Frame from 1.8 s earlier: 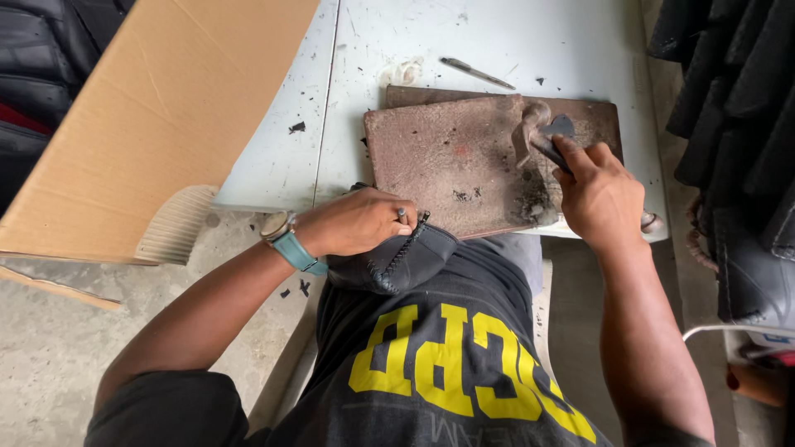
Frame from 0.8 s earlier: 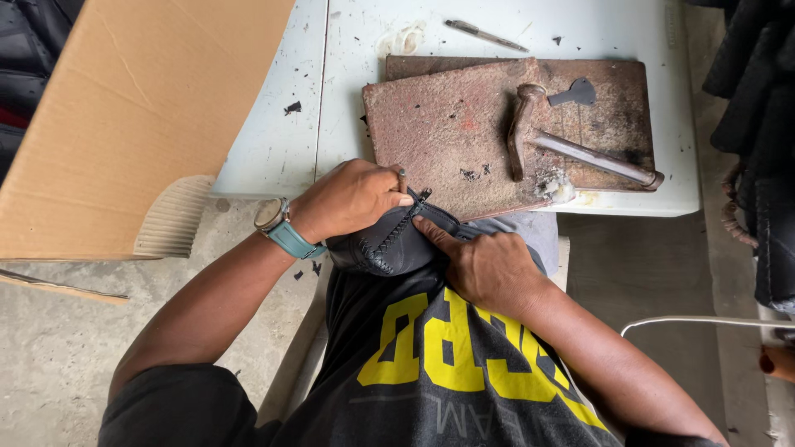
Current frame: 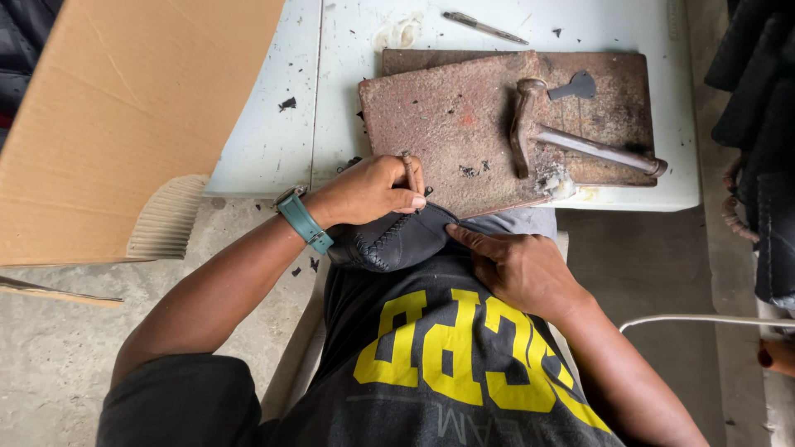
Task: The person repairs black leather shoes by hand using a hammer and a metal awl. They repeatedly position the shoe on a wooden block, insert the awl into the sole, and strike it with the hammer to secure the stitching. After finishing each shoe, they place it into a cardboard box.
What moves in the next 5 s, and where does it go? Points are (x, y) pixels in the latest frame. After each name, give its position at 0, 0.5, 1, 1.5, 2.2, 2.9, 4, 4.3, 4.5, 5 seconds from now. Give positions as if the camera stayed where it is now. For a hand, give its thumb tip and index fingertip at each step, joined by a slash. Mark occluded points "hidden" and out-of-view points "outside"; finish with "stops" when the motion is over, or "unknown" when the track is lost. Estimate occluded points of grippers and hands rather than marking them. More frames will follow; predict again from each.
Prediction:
metal hammer: (563, 140) (563, 138) (616, 93) (538, 171) (548, 141) (549, 153) stops
metal awl punch: (411, 178) (414, 182) (428, 196) (429, 210) (414, 189) (309, 184) (376, 50) stops
black leather pouch with red lining: (395, 238) (398, 241) (395, 241) (399, 243) (398, 247) (371, 218) (477, 210) (395, 271) (400, 269) (357, 258)
left hand: (424, 200)/(413, 200) (425, 207)/(418, 205) (432, 220)/(425, 214) (434, 228)/(430, 218) (430, 206)/(419, 210) (330, 180)/(338, 188) (422, 58)/(393, 2) (436, 313)/(455, 198) (425, 317)/(483, 195) (363, 288)/(358, 264)
right hand: (471, 261)/(448, 226) (574, 160)/(587, 127) (585, 136)/(611, 128) (556, 192)/(559, 167) (549, 163)/(548, 125) (416, 248)/(430, 216) (544, 201)/(543, 161) (434, 201)/(418, 187) (440, 210)/(420, 200) (495, 48)/(523, 6)

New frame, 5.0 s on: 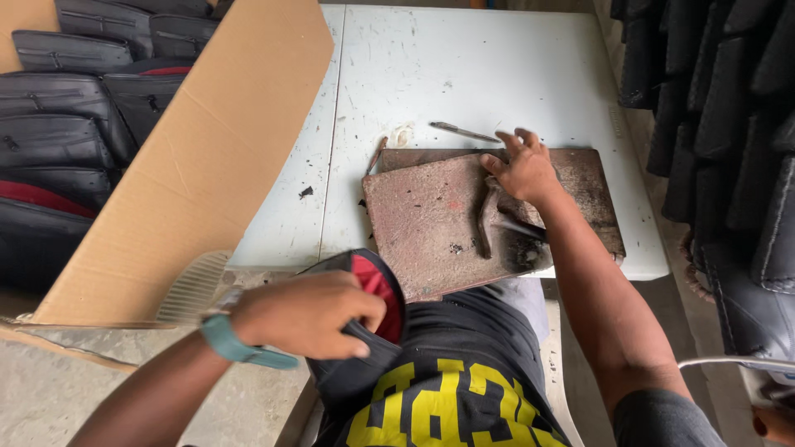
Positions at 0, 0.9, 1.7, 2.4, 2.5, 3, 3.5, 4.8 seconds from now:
metal awl punch: (376, 155) (376, 155) (376, 155) (376, 155) (376, 155) (376, 155) (376, 155) (394, 224)
black leather pouch with red lining: (356, 329) (332, 351) (352, 354) (365, 293) (364, 290) (356, 287) (362, 278) (367, 291)
left hand: (361, 359)/(357, 335) (339, 321)/(352, 313) (367, 318)/(374, 309) (392, 267)/(381, 238) (396, 256)/(380, 229) (396, 248)/(381, 228) (397, 236)/(388, 223) (401, 241)/(390, 232)
right hand: (472, 151)/(493, 119) (478, 155)/(479, 145) (384, 341)/(397, 340) (401, 280)/(418, 270) (409, 270)/(421, 259) (371, 294)/(379, 254) (383, 314)/(364, 293) (381, 315)/(386, 287)

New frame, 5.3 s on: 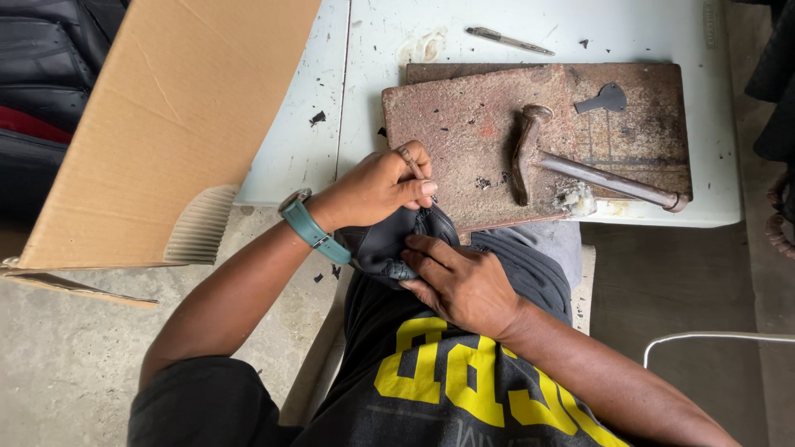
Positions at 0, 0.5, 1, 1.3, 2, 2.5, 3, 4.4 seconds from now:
metal awl punch: (416, 171) (417, 163) (412, 186) (384, 161) (424, 290) (429, 291) (413, 259) (388, 172)
black leather pouch with red lining: (395, 240) (399, 243) (400, 246) (395, 239) (398, 223) (396, 228) (400, 224) (392, 244)
left hand: (433, 186)/(420, 180) (432, 173)/(423, 174) (422, 193)/(409, 198) (400, 177)/(396, 185) (417, 295)/(409, 278) (416, 296)/(416, 275) (409, 265)/(406, 245) (410, 183)/(406, 182)
right hand: (405, 286)/(406, 255) (441, 280)/(434, 241) (445, 278)/(433, 239) (445, 274)/(435, 240) (425, 212)/(432, 205) (429, 221)/(434, 219) (429, 206)/(433, 203) (420, 201)/(429, 195)

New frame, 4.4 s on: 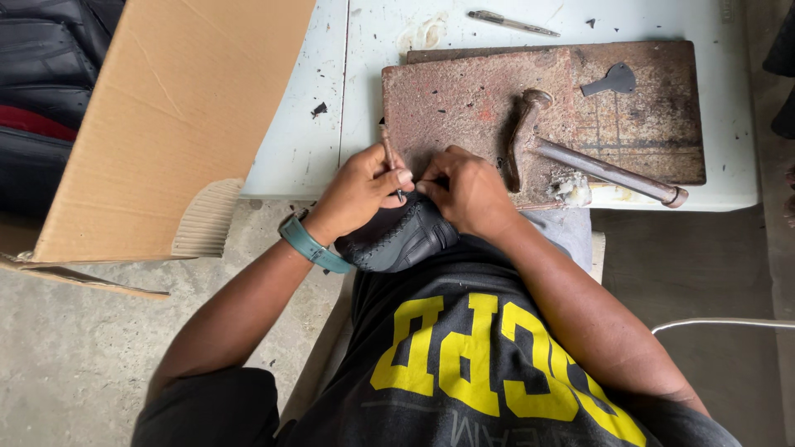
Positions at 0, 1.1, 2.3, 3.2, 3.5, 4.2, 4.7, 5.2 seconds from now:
metal hammer: (569, 156) (569, 156) (561, 143) outside (567, 103) (571, 134) stops
metal awl punch: (391, 161) (389, 173) (406, 180) (412, 183) (401, 184) (399, 171) (390, 171) (393, 175)
left hand: (413, 172)/(410, 171) (408, 188)/(404, 189) (417, 198)/(408, 194) (419, 200)/(410, 199) (412, 197)/(404, 194) (407, 186)/(393, 181) (410, 195)/(404, 192) (410, 201)/(399, 191)
right hand: (425, 190)/(434, 183) (439, 259)/(405, 221) (569, 159)/(580, 136) (530, 149)/(511, 115) (581, 130)/(584, 87) (438, 268)/(410, 217) (439, 253)/(406, 210) (436, 251)/(400, 207)

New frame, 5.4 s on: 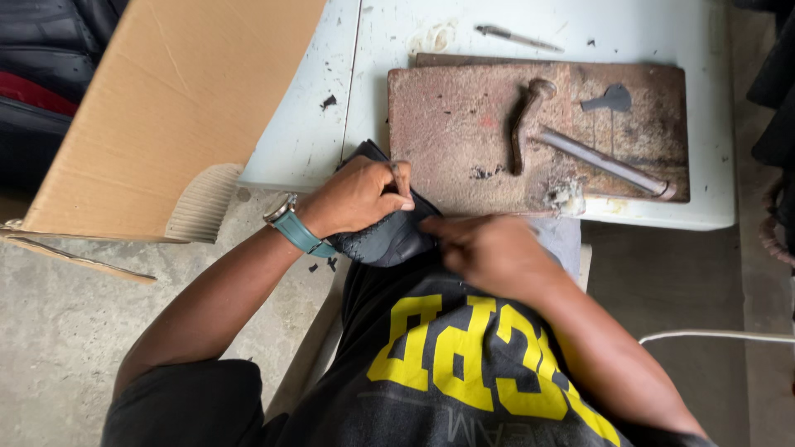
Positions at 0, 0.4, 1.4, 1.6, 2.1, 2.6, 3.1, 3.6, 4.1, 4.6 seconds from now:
metal hammer: (570, 147) (561, 134) (564, 128) (555, 140) (562, 141) stops
metal awl punch: (401, 181) (414, 194) (409, 216) (406, 232) (339, 155) (356, 83) (414, 10) (447, 34) (438, 37) (438, 37)
black leather pouch with red lining: (385, 228) (394, 224) (388, 237) (386, 243) (375, 242) (367, 283) (401, 309) (438, 243) (496, 154) (522, 111)
left hand: (412, 203)/(402, 195) (417, 212)/(410, 205) (416, 224)/(410, 218) (413, 238)/(410, 230) (362, 177)/(356, 177) (371, 96)/(353, 112) (423, 27)/(402, 35) (457, 22)/(446, 9) (462, 108)/(457, 45) (442, 53)/(467, 38)
right hand: (466, 246)/(443, 215) (561, 147)/(582, 131) (580, 153)/(583, 117) (546, 161)/(562, 126) (423, 252)/(412, 217) (421, 303)/(412, 279) (481, 352)/(441, 309) (514, 257)/(499, 235) (475, 236)/(506, 149) (565, 170)/(645, 74)

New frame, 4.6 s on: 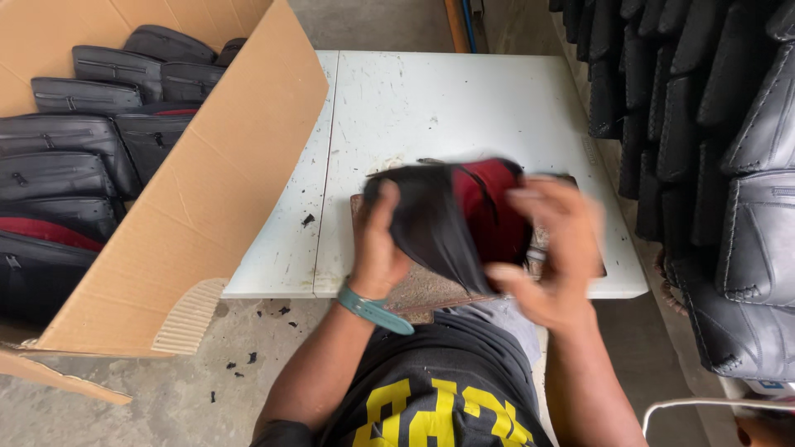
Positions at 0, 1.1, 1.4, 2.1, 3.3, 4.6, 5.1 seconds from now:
black leather pouch with red lining: (450, 223) (391, 99) (29, 46) (158, 130) hidden hidden hidden
left hand: (388, 188)/(407, 175) (318, 160)/(336, 114) (39, 101)/outside (166, 172)/(161, 131) (314, 255)/(309, 223) (365, 286)/(373, 256) (357, 285)/(357, 258)
right hand: (484, 264)/(518, 196) (529, 185)/(532, 134) (543, 193)/(549, 169) (507, 218)/(511, 189) outside outside outside

